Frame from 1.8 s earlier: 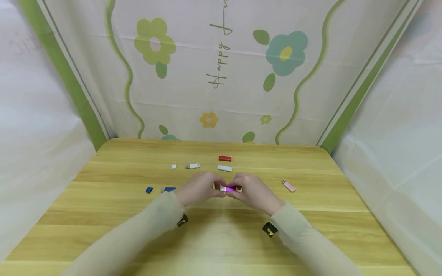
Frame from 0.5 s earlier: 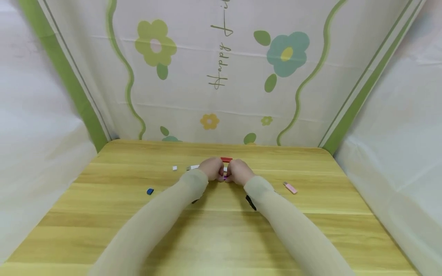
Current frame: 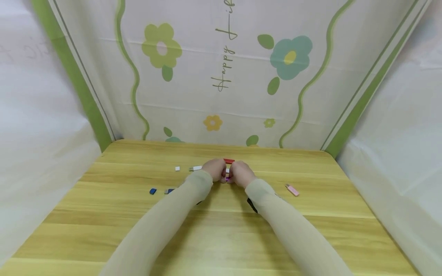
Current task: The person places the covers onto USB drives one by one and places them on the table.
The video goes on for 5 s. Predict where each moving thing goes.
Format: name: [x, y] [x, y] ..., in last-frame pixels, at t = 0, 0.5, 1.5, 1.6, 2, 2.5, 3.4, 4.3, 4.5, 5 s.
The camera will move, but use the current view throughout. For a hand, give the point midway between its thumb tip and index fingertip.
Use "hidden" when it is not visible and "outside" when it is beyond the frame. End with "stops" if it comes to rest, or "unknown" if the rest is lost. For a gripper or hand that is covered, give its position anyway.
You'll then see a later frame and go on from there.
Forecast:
white USB drive: [196, 168] [196, 168] [196, 168] [196, 168] [196, 168] [196, 168] [193, 167] [216, 184] [223, 192] [231, 208]
white USB cap: [178, 169] [178, 169] [178, 169] [178, 169] [178, 169] [178, 169] [177, 166] [191, 186] [194, 192] [205, 210]
left hand: [224, 180] [225, 180] [224, 181] [224, 181] [219, 170] [184, 162] [177, 169] [191, 191] [194, 197] [206, 215]
right hand: [229, 183] [228, 182] [227, 182] [228, 182] [229, 176] [219, 168] [194, 171] [218, 189] [225, 198] [232, 214]

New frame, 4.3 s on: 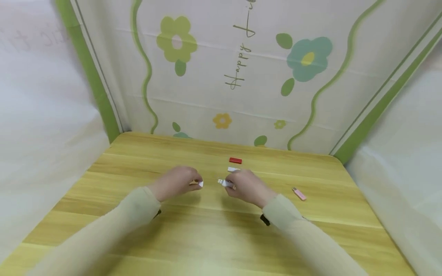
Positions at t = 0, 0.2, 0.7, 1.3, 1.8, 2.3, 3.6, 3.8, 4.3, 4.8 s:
white USB drive: [226, 183] [233, 192] [242, 210] [246, 230] [248, 232] [248, 230] [245, 232] [245, 231] stops
white USB cap: [200, 184] [203, 190] [216, 211] [227, 227] [231, 229] stops
left hand: [200, 189] [203, 196] [216, 215] [227, 231] [231, 233] stops
right hand: [227, 189] [234, 198] [243, 215] [244, 235] [246, 237] [246, 234] [243, 235] [242, 235] [239, 235] [238, 233]

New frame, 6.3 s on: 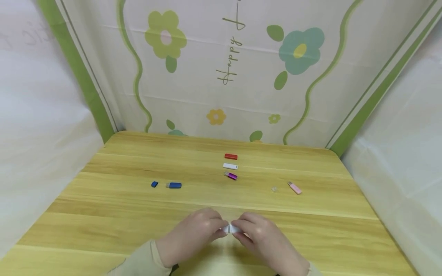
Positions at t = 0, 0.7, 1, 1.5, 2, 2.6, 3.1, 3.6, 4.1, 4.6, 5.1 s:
white USB drive: [234, 228] [234, 210] [234, 201] [233, 193] [233, 192] [232, 190] stops
white USB cap: [227, 228] [227, 210] [227, 201] [226, 193] [226, 193] [228, 190] [227, 186] [227, 186] [226, 186] stops
left hand: [227, 234] [228, 214] [229, 206] [228, 198] [229, 197] [229, 194] [229, 189] [227, 187] [227, 187] [228, 187] [210, 179]
right hand: [231, 234] [233, 215] [232, 206] [230, 198] [229, 196] [231, 193] [231, 191] [230, 189] [231, 188] [231, 189] [235, 184]

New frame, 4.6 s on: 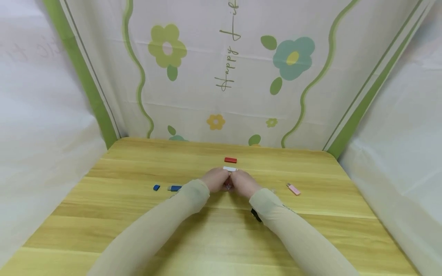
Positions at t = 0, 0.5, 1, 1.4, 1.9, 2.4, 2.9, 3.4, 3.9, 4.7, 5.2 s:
blue USB drive: [175, 188] [175, 188] [175, 188] [175, 188] [173, 185] [177, 186] [185, 183] [212, 180] [230, 193] [240, 201] [240, 200]
blue USB cap: [156, 187] [156, 187] [156, 187] [158, 185] [159, 184] [159, 185] [171, 183] [193, 184] [213, 189] [228, 198] [231, 197]
left hand: [227, 188] [210, 180] [164, 184] [158, 189] [159, 189] [157, 191] [171, 189] [194, 190] [213, 194] [228, 203] [232, 202]
right hand: [230, 190] [234, 184] [207, 185] [178, 185] [172, 189] [178, 189] [188, 188] [210, 185] [228, 196] [238, 205] [237, 203]

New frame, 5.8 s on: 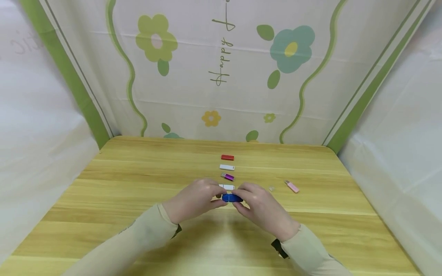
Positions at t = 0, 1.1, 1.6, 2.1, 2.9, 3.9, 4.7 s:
blue USB drive: [235, 198] [228, 199] [228, 200] [229, 200] [227, 199] [226, 193] [229, 197]

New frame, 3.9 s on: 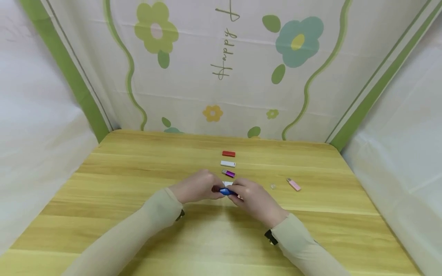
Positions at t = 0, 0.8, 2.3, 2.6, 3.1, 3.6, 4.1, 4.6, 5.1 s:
pink USB drive: [294, 185] [294, 185] [298, 183] [297, 182] [298, 186] [293, 185] [275, 191] [246, 206] [229, 214]
clear USB cap: [273, 186] [273, 186] hidden hidden hidden hidden [245, 188] [224, 200] [220, 208]
left hand: [223, 199] [224, 200] [278, 187] [277, 191] [272, 190] [272, 190] [242, 192] [221, 201] [215, 207]
right hand: [226, 196] [230, 201] [297, 182] [296, 184] [299, 189] [292, 189] [272, 194] [245, 207] [230, 214]

